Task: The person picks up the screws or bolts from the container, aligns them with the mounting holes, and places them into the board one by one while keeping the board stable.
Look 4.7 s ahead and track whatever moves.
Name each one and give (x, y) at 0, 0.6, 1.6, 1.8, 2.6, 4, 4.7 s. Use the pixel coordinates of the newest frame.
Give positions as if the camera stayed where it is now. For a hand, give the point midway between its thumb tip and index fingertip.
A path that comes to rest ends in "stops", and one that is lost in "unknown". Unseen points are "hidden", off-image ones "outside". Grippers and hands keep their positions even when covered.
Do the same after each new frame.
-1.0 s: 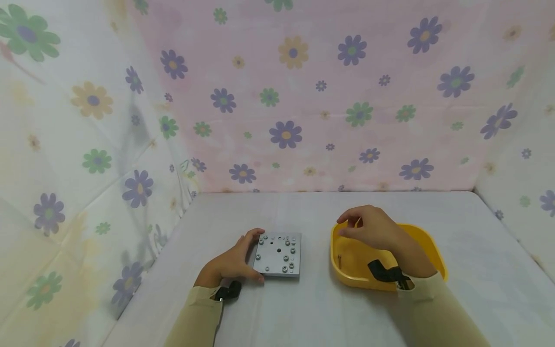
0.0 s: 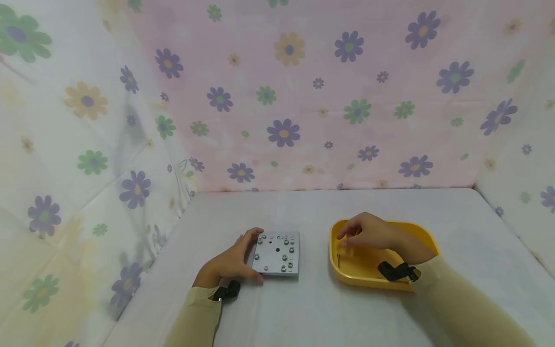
right hand: (335, 242) (335, 254) (337, 259) (337, 260) (335, 264) (336, 253) (336, 250)

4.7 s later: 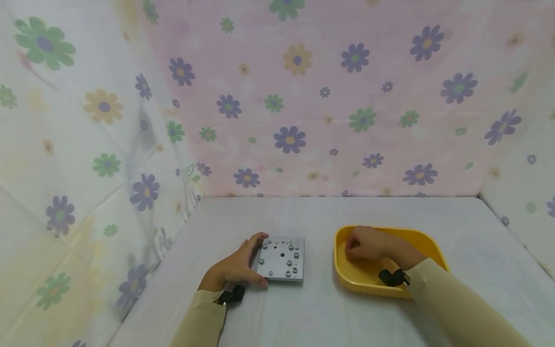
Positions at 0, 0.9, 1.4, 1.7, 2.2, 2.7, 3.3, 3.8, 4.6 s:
small metal screw: hidden (351, 243) (347, 238) (341, 233) (323, 220) (303, 228) (292, 234) (284, 239) (276, 245)
right hand: (341, 255) (343, 239) (339, 234) (334, 229) (318, 217) (296, 225) (285, 231) (278, 234) (269, 240)

